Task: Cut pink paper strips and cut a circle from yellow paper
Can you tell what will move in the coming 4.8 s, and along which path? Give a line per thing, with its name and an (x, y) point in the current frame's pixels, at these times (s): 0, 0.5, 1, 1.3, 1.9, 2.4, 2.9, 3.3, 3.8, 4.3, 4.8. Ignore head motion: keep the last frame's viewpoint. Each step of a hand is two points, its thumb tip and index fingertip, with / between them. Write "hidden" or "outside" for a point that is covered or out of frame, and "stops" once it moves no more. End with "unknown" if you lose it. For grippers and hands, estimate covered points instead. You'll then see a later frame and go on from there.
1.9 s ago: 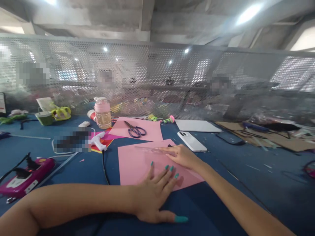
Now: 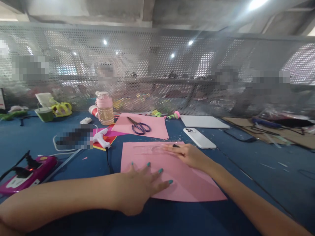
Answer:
clear plastic ruler: (155, 149) (151, 152) (150, 149) (150, 149) (150, 149) (150, 149) (150, 151) (149, 150) (148, 150) (146, 148) (143, 148)
white marker with black end: hidden hidden (165, 157) (168, 154) (174, 149) (194, 132) (193, 136) (178, 139) (185, 144) (191, 143) (189, 144)
black marker cap: (176, 146) (172, 143) (158, 153) (158, 157) hidden hidden (123, 140) stops
left hand: (134, 199)/(174, 184) (160, 186)/(159, 172) (158, 161)/(157, 149) (158, 160)/(154, 157) (149, 151)/(146, 156) (127, 137)/(125, 133) (156, 162)/(149, 145) (166, 178)/(158, 154) (163, 174)/(160, 155) (161, 172)/(160, 154) (159, 168)/(159, 150)
right hand: (175, 151)/(161, 149) (166, 153)/(156, 145) (165, 159)/(158, 156) (166, 163)/(158, 164) (176, 149)/(176, 152) (188, 134)/(185, 127) (188, 137)/(183, 134) (178, 145)/(179, 137) (181, 144)/(188, 143) (184, 143)/(187, 145) (182, 144)/(188, 148)

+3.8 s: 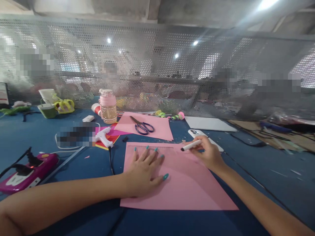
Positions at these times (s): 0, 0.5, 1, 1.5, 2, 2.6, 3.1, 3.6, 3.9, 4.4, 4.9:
clear plastic ruler: (153, 151) (151, 149) (148, 149) stops
white marker with black end: (191, 146) (198, 145) (196, 146) (197, 147) (198, 147) (211, 144) (210, 145) (226, 142) (213, 124) (164, 110) (170, 106)
left hand: (168, 177)/(165, 157) (166, 175)/(164, 155) (164, 170)/(163, 151) (162, 169)/(164, 153) stops
right hand: (187, 145)/(194, 145) (190, 145)/(194, 147) (188, 146)/(194, 150) (189, 146)/(193, 150) (189, 146)/(194, 150) (200, 139)/(197, 142) (199, 141)/(195, 145) (220, 132)/(206, 133) (195, 115)/(194, 121) (152, 111)/(157, 115) (160, 106)/(163, 112)

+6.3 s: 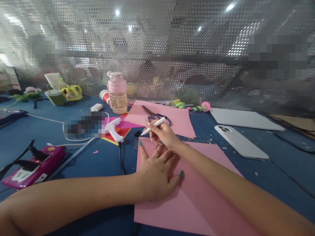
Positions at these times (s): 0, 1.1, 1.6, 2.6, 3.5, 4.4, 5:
white marker with black end: (153, 127) (151, 128) (151, 129) (158, 127) (168, 126) (179, 127) (190, 125)
right hand: (147, 124)/(148, 131) (145, 125)/(144, 134) (145, 125)/(145, 134) (150, 125)/(154, 132) (160, 125)/(162, 132) (172, 127)/(175, 134) (181, 128)/(188, 135)

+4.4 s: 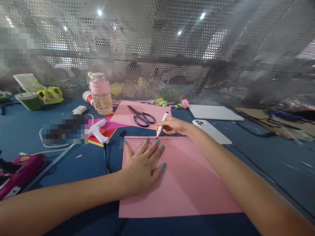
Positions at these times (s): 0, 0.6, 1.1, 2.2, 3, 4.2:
pink paper sheet: (172, 172) (172, 172) (172, 172) (172, 172) (164, 173) (150, 183)
clear plastic ruler: (147, 144) (147, 144) (147, 144) (155, 172) (145, 180) hidden
white marker with black end: (162, 125) (171, 122) (177, 111) (204, 162) (182, 201) (170, 154)
left hand: (164, 166)/(165, 147) (165, 165)/(166, 147) (165, 166)/(165, 148) outside/(167, 192) (143, 195)/(151, 175) (181, 200)/(185, 174)
right hand: (156, 125)/(158, 132) (164, 126)/(170, 132) (169, 111)/(173, 117) (189, 175)/(186, 150) (169, 230)/(152, 180) (161, 163)/(150, 149)

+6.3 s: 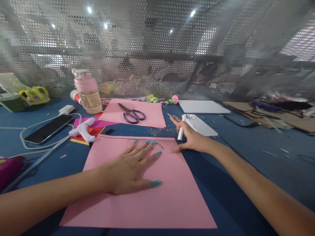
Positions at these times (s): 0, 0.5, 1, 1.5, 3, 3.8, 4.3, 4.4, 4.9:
white marker with black end: (181, 130) (181, 130) (181, 130) (181, 130) (181, 130) (181, 130) (193, 122) (202, 120) (168, 126)
right hand: (172, 148)/(175, 132) (172, 147)/(176, 132) (172, 148)/(177, 133) (172, 148)/(175, 132) (173, 148)/(170, 125) (173, 148)/(170, 127) (180, 128)/(190, 122) (190, 116)/(192, 118) (159, 126)/(158, 130)

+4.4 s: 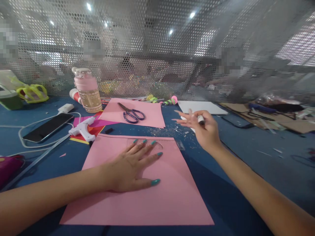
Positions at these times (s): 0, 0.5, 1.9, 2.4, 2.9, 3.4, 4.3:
clear plastic ruler: (156, 145) (156, 145) (156, 145) (156, 145) (156, 145) (156, 145) (161, 157)
white marker with black end: (200, 120) (168, 126) (162, 129) (171, 128) (178, 126) (180, 126) (179, 130)
right hand: (189, 117)/(191, 118) (159, 125)/(158, 129) (154, 129)/(157, 140) (161, 129)/(166, 138) (171, 129)/(174, 135) (176, 129)/(179, 135) (166, 130)/(171, 129)

